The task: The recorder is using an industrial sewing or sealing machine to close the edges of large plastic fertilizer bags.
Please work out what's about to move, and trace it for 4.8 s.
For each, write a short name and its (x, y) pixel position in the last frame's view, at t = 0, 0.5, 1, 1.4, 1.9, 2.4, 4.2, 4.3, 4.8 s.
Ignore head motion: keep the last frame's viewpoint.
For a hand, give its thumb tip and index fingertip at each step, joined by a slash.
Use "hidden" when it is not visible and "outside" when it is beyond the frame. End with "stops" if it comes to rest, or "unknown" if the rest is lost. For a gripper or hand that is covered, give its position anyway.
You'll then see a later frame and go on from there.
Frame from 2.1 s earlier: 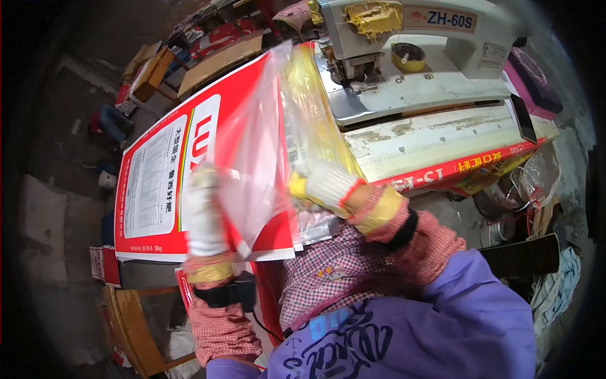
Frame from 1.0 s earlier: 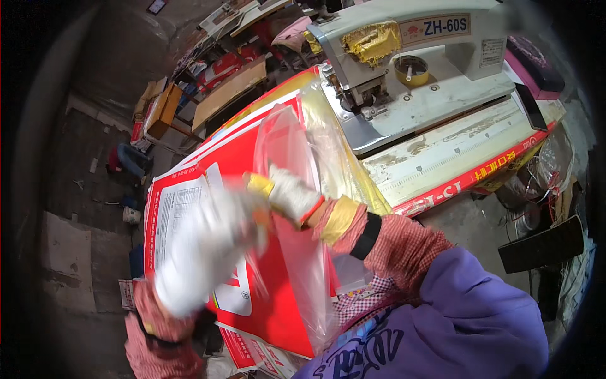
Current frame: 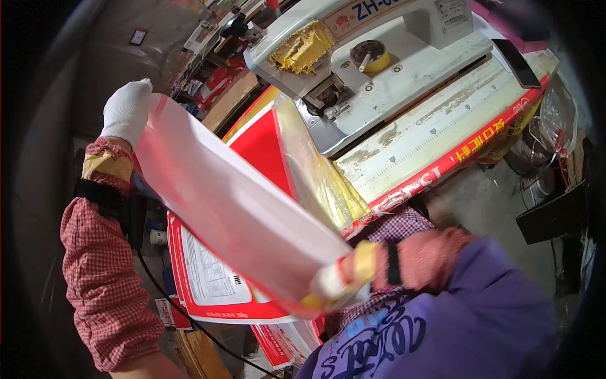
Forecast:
red and white LUXI fertilizer bag with clear liner: (232, 208) (258, 225) (231, 200) (299, 233) (297, 229) (303, 195) (235, 147) (262, 163) (252, 172)
left hand: (142, 94)/(139, 96) (157, 90)/(154, 93) (114, 136)/(115, 128) (297, 119)/(299, 115) (292, 126)/(298, 124) (262, 67)/(258, 65) (295, 236)/(275, 225) (234, 237)/(225, 230) (241, 297)/(237, 279)
right hand: (315, 308)/(305, 304) (328, 216)/(327, 174) (280, 230)/(273, 217) (421, 249)/(416, 247) (428, 242)/(425, 239) (353, 163)/(354, 160) (319, 162)/(323, 162) (329, 167)/(333, 167) (318, 170)/(321, 168)

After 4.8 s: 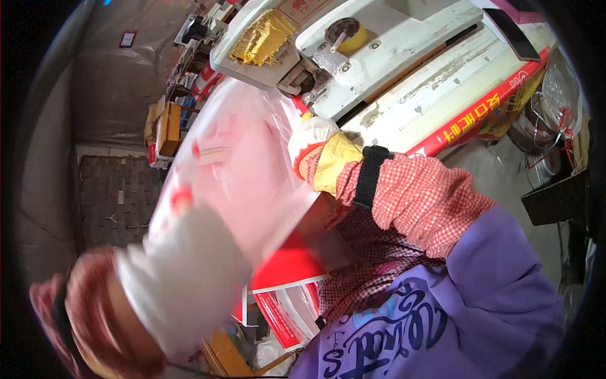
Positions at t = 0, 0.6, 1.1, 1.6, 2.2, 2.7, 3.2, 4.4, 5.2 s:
red and white LUXI fertilizer bag with clear liner: (232, 166) (238, 173) (215, 142) (198, 131) (174, 188) (211, 259) (203, 279) (233, 262) (292, 338)
left hand: (222, 287)/(218, 270) (340, 287)/(355, 270) (264, 228)/(273, 225) (301, 142)/(299, 140) (136, 269)/(121, 263) (237, 313)/(246, 298) (204, 314)/(198, 313) (252, 301)/(252, 302) (374, 363)/(375, 361)
right hand: (305, 155)/(308, 152) (310, 160)/(311, 156) (325, 152)/(328, 151) (302, 123)/(298, 116) (253, 196)/(257, 191) (240, 173)/(221, 160) (220, 212)/(216, 208) (291, 134)/(286, 141) (321, 247)/(324, 242)

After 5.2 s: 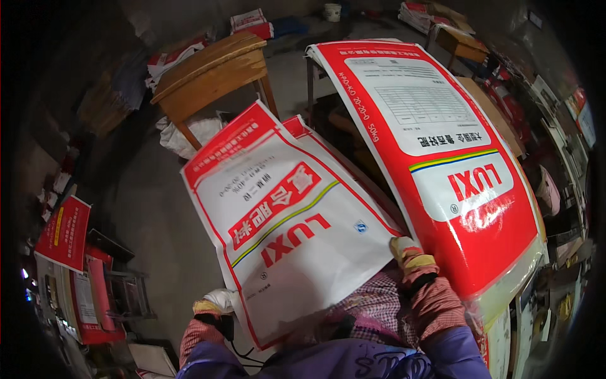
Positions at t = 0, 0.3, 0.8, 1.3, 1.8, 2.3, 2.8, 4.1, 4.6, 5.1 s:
red and white LUXI fertilizer bag with clear liner: (284, 223) (300, 209) (368, 270) stops
red and white LUXI fertilizer bag with clear liner: (450, 156) (450, 156) (450, 156) (452, 170) (447, 169) (451, 169) (438, 173) (475, 183) (467, 194) (444, 206)
left hand: (237, 303)/(235, 300) (243, 270)/(242, 269) (233, 213)/(230, 209) (449, 289)/(452, 269) (496, 204)/(495, 209) (493, 227)/(491, 227) (468, 299)/(475, 299) unknown
right hand: (391, 245)/(394, 247) (395, 247)/(395, 246) (442, 309)/(441, 304) (448, 293)/(440, 290) (452, 294)/(451, 293) (448, 282)/(440, 277) (497, 220)/(500, 211) (498, 302)/(501, 289) (502, 317)/(510, 314) (495, 308)/(498, 300)

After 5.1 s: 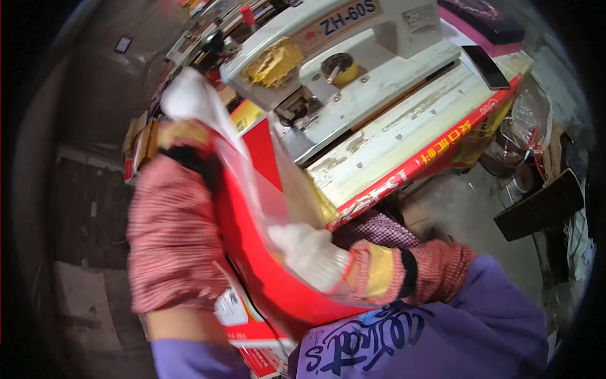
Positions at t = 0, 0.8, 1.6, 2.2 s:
red and white LUXI fertilizer bag with clear liner: (246, 237) (253, 239) (269, 242) (263, 200)
left hand: (195, 86)/(193, 88) (219, 135)/(221, 129) (255, 129)/(258, 122) (213, 96)/(214, 92)
right hand: (281, 247)/(274, 238) (326, 244)/(319, 233) (385, 234)/(372, 220) (298, 170)/(301, 168)

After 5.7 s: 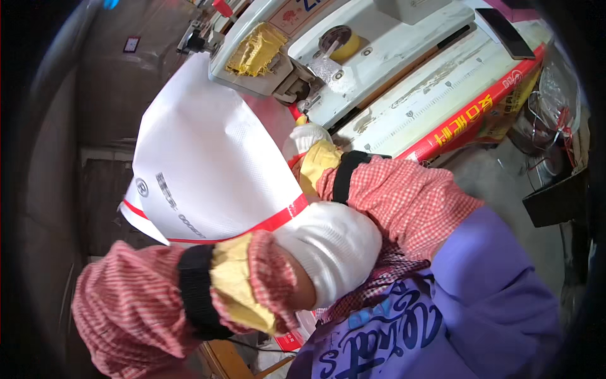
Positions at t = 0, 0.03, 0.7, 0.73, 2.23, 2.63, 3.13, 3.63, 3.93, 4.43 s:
red and white LUXI fertilizer bag with clear liner: (213, 161) (215, 160) (226, 180) (228, 177) (248, 186) (253, 187) (250, 190) (244, 173) (245, 179) (223, 142)
left hand: (344, 261)/(339, 256) (343, 258)/(337, 254) (322, 271)/(321, 267) (339, 271)/(336, 267) (301, 199)/(299, 191) (330, 184)/(326, 184) (333, 245)/(335, 242) (264, 203)/(273, 193) (298, 300)/(301, 290) (307, 144)/(305, 144)
right hand: (296, 164)/(298, 159) (293, 169)/(294, 163) (307, 151)/(312, 142) (308, 147)/(312, 139) (348, 216)/(348, 221) (348, 215)/(350, 219) (340, 198)/(339, 192) (367, 220)/(352, 204) (341, 192)/(342, 200) (316, 136)/(320, 143)

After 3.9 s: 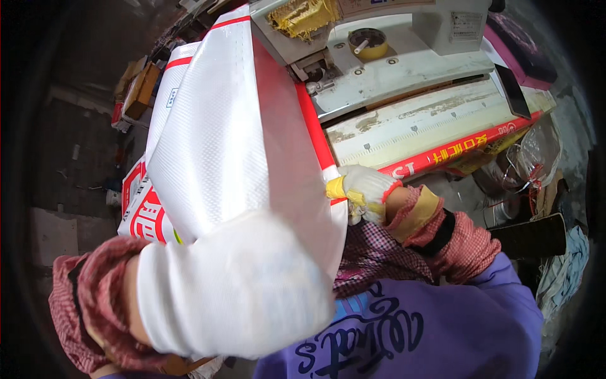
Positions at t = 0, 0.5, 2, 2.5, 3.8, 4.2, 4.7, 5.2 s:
red and white LUXI fertilizer bag with clear liner: (218, 152) (192, 106) (202, 243) (206, 244) (248, 312) (235, 318) stops
red and white LUXI fertilizer bag with clear liner: (126, 274) (126, 274) (126, 274) (126, 274) (126, 274) (126, 274) (190, 214) (180, 219)
left hand: (299, 299)/(302, 286) (299, 129)/(296, 128) (204, 314)/(211, 301) (198, 316)/(208, 307) (295, 353)/(297, 353) (278, 354)/(272, 360) (192, 306)/(187, 297) (241, 234)/(249, 234)
right hand: (327, 186)/(326, 194) (310, 123)/(313, 131) (268, 154)/(269, 152) (355, 136)/(364, 101) (277, 242)/(281, 241) (277, 263)/(278, 263) (286, 262)/(283, 255) (254, 246)/(263, 239)

